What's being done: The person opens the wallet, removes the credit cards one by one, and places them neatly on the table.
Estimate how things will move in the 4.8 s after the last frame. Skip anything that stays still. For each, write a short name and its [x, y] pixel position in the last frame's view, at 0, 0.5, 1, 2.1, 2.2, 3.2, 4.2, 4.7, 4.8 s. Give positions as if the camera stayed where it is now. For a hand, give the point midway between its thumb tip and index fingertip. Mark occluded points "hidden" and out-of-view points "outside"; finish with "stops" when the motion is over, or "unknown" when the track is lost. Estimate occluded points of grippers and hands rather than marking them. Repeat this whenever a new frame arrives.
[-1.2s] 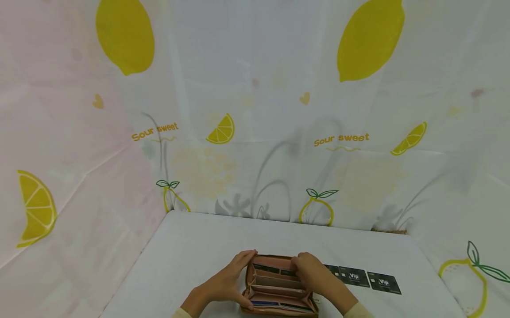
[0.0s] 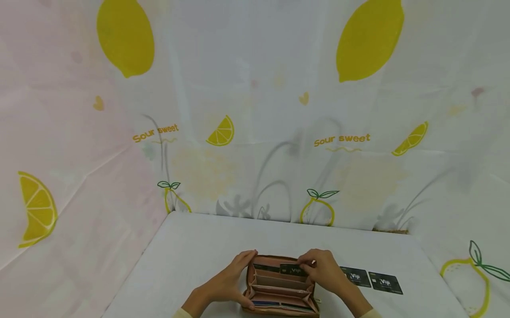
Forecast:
black VIP card: [294, 269] [298, 263] [318, 260] [333, 294] [333, 295] [331, 295] [337, 301] stops
right hand: [294, 266] [300, 260] [319, 258] [334, 288] [334, 288] [330, 293] [263, 270] stops

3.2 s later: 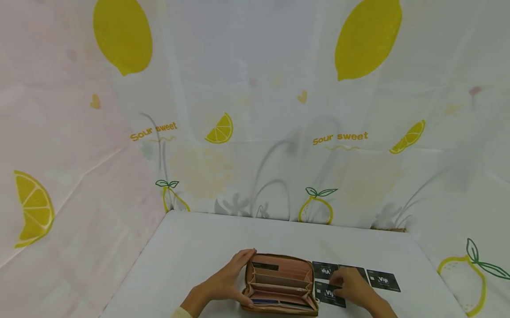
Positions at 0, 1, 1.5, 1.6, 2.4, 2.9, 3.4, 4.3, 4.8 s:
black VIP card: [265, 266] [265, 266] [263, 267] [263, 268] [263, 268] [264, 268] [267, 265] [290, 263] [323, 268]
right hand: [328, 291] [262, 268] [264, 272] [264, 272] [262, 270] [263, 269] [266, 264] [294, 262] [327, 267]

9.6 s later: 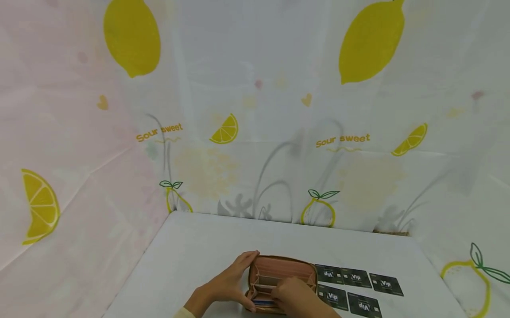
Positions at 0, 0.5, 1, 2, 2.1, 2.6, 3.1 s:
blue credit card: [264, 303] [263, 302] [261, 302] [265, 301] [264, 301] [267, 293] [266, 284]
right hand: [268, 305] [260, 311] [263, 312] [265, 303] [265, 304] [270, 292] [272, 283]

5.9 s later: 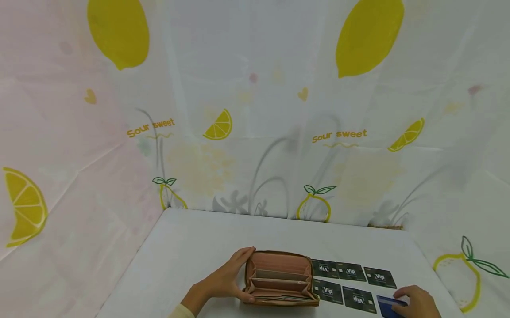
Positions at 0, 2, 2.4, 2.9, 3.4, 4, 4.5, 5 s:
black VIP card: [292, 298] [284, 298] [285, 298] [289, 292] [295, 297] [295, 284] [323, 244] [320, 249]

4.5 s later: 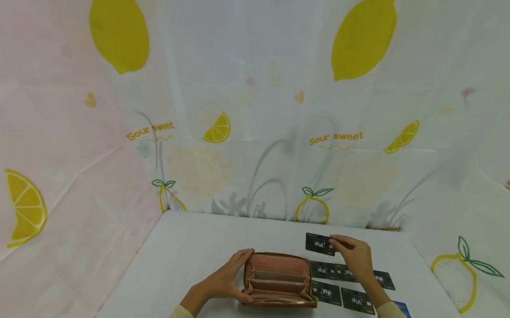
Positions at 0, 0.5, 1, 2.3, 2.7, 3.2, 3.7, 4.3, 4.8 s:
right hand: [326, 240] [322, 243] [324, 248] [322, 253] [317, 244] [278, 283] [259, 305] [259, 300] [260, 300]

